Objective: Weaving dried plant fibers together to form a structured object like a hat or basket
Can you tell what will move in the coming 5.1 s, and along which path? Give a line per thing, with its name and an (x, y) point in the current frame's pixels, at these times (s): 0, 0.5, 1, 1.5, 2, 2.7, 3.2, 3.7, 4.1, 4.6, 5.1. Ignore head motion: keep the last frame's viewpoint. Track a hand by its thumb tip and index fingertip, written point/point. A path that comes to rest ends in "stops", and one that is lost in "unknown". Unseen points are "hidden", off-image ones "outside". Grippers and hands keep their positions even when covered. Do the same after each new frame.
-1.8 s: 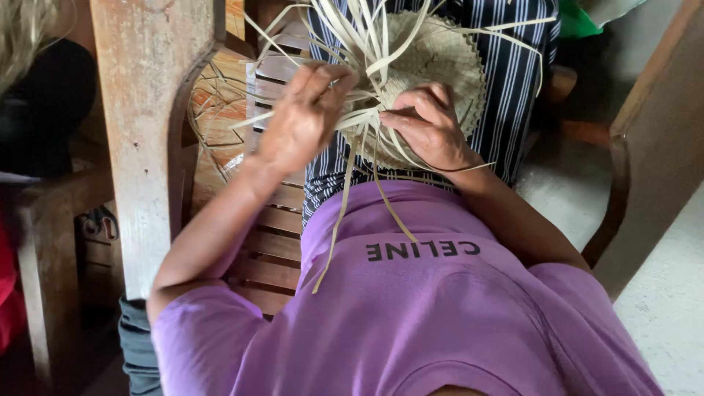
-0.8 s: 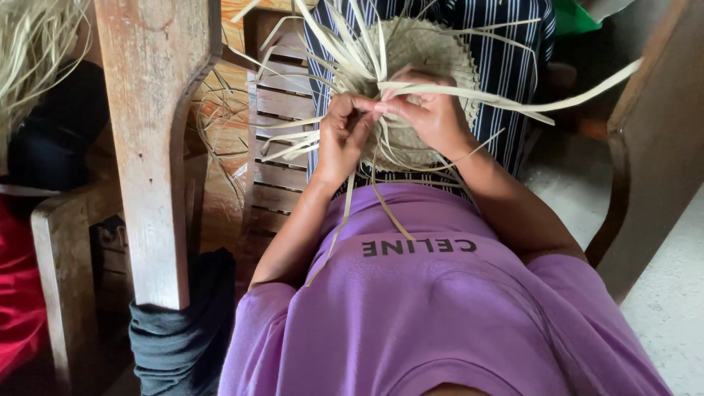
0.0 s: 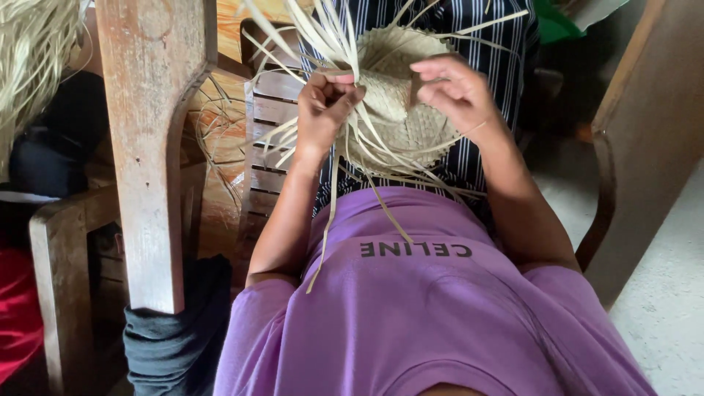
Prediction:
small unfinished woven basket with loose fiber strips: (372, 91) (386, 77) (404, 14) (429, 3) outside outside outside outside outside outside outside
left hand: (361, 92)/(350, 83) (380, 71)/(362, 85) (444, 23)/(399, 33) outside outside outside unknown
right hand: (421, 93)/(416, 68) (393, 114)/(397, 74) (520, 11)/outside (396, 66)/outside outside outside (407, 28)/outside outside (440, 8)/outside (437, 2)/outside (473, 17)/outside

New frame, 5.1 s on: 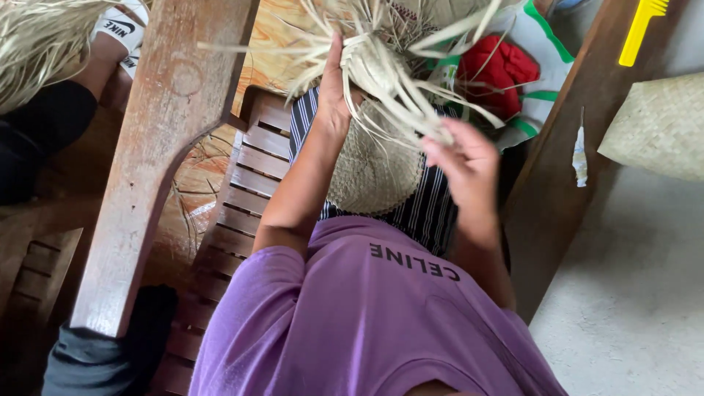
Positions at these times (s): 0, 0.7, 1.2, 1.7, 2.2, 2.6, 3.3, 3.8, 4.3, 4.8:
small unfinished woven basket with loose fiber strips: (374, 72) (366, 33) (381, 30) (408, 41) (422, 70) (376, 127) (361, 143) (362, 145) (367, 137) (365, 137)
left hand: (340, 33)/(367, 33) (304, 17)/(328, 3) (307, 12)/(345, 2) (341, 14)/(368, 13) (375, 42)/(409, 43) (355, 111)/(355, 107) (339, 163)/(339, 173) (362, 135)/(359, 143) (354, 139)/(359, 128) (356, 140)/(351, 142)
right hand: (426, 147)/(434, 121) (374, 197)/(363, 192) (387, 184)/(374, 181) (495, 150)/(510, 147) (526, 104)/(539, 82) (396, 134)/(399, 130) (355, 172)/(374, 147) (353, 177)/(361, 157) (381, 154)/(384, 141) (376, 154)/(380, 136)

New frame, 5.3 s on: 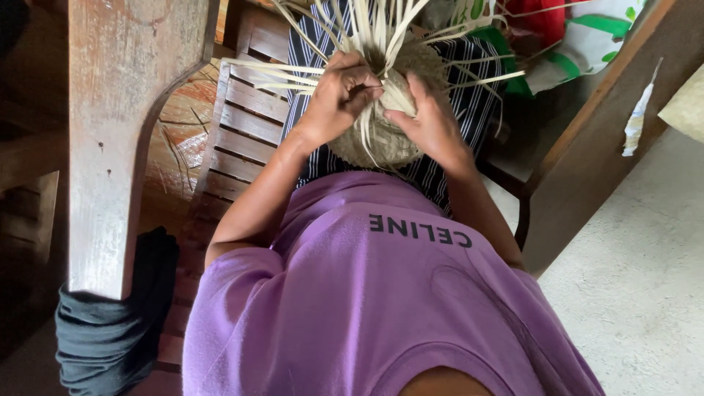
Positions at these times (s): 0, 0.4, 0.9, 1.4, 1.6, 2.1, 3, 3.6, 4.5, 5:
small unfinished woven basket with loose fiber strips: (387, 86) (390, 92) (382, 91) (379, 92) (381, 93) (381, 101) (376, 104) (376, 103) (376, 112) (392, 121)
left hand: (379, 95)/(379, 95) (378, 103)/(374, 105) (372, 93)/(370, 100) (377, 103)/(377, 99) (376, 104)/(376, 102) (371, 106)/(371, 111) (360, 106)/(364, 102) (366, 109)/(363, 115) (361, 108)/(364, 112) (381, 127)/(385, 126)
right hand: (388, 112)/(400, 80) (452, 131)/(431, 54) (394, 100)/(382, 88) (373, 90)/(376, 89) (398, 103)/(389, 96) (372, 116)/(375, 114) (361, 119)/(361, 119) (356, 123)/(336, 117) (365, 139)/(371, 138) (384, 156)/(386, 145)

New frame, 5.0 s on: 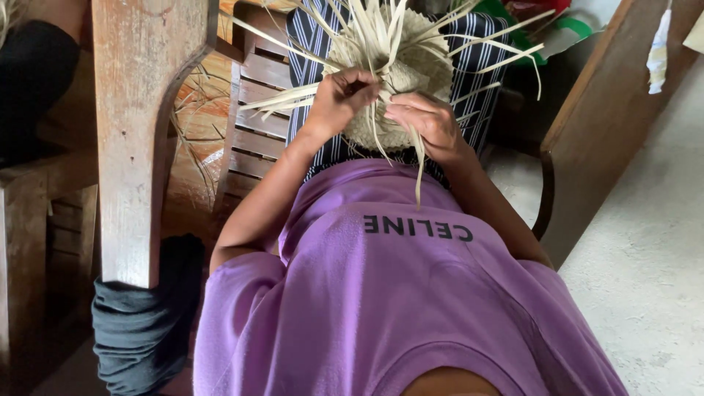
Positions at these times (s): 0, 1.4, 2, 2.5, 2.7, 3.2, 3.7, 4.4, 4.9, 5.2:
small unfinished woven basket with loose fiber strips: (388, 84) (383, 71) (384, 76) (384, 73) (387, 74) (381, 86) (378, 85) (371, 86) (381, 88) (378, 86)
left hand: (378, 93)/(383, 91) (384, 81)/(380, 80) (359, 39)/(374, 76) (376, 77)/(368, 69) (377, 84)/(377, 86) (377, 91)/(369, 105) (372, 91)/(375, 99) (364, 98)/(367, 101) (364, 93)/(371, 99) (375, 92)/(371, 100)
right hand: (385, 122)/(385, 108) (390, 74)/(389, 80) (385, 81)/(385, 81) (388, 83)/(384, 76) (397, 89)/(386, 71) (379, 101)/(382, 93) (387, 83)/(382, 77) (362, 89)/(378, 94) (381, 111)/(389, 103) (378, 105)/(378, 108)

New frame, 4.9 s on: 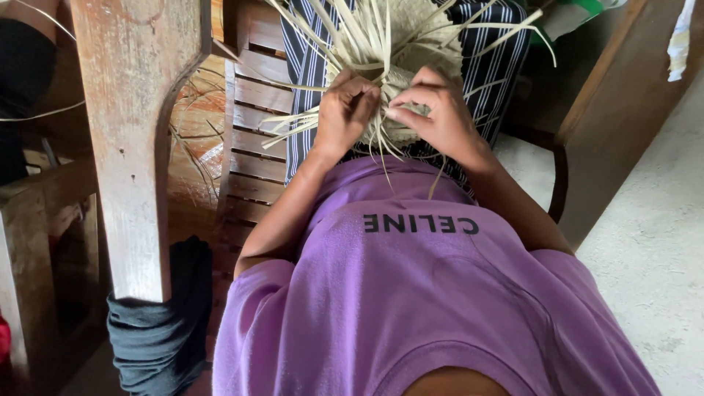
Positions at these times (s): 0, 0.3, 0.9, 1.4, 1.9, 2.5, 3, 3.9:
small unfinished woven basket with loose fiber strips: (387, 88) (385, 87) (373, 78) (375, 79) (378, 87) (376, 85) (370, 91) (369, 101)
left hand: (370, 95)/(378, 101) (382, 94)/(378, 102) (379, 96)/(376, 93) (373, 93)/(365, 101) (381, 94)/(377, 95) (365, 59)/(369, 86) (276, 111)/(278, 102) (346, 114)/(347, 108)
right hand: (388, 113)/(396, 103) (385, 106)/(385, 109) (378, 76)/(377, 82) (379, 88)/(381, 86) (390, 87)/(380, 82) (371, 104)/(368, 88) (362, 107)/(369, 95) (377, 137)/(370, 79)

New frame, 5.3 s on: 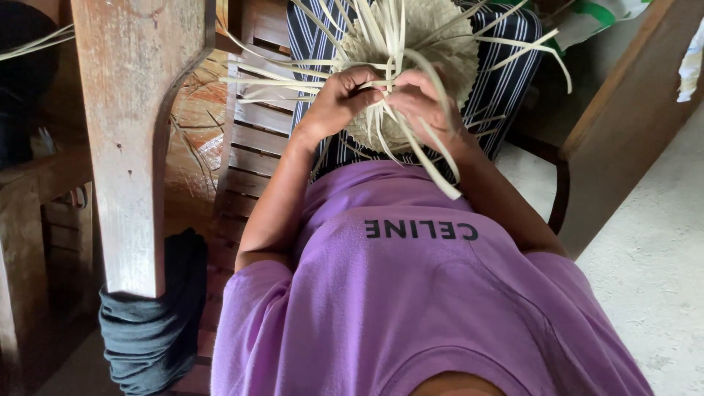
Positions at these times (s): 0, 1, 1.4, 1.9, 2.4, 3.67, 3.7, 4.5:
left hand: (382, 97)/(383, 96) (374, 103)/(375, 103) (382, 104)/(388, 104) (381, 103)/(389, 109) (385, 108)/(389, 106) (387, 99)/(379, 121) (385, 98)/(380, 120) (389, 106)/(387, 120)
right hand: (388, 101)/(384, 97) (397, 116)/(383, 111) (398, 117)/(389, 115) (393, 111)/(390, 108) (398, 102)/(398, 97) (387, 87)/(387, 83) (388, 89)/(388, 79) (395, 123)/(388, 118)

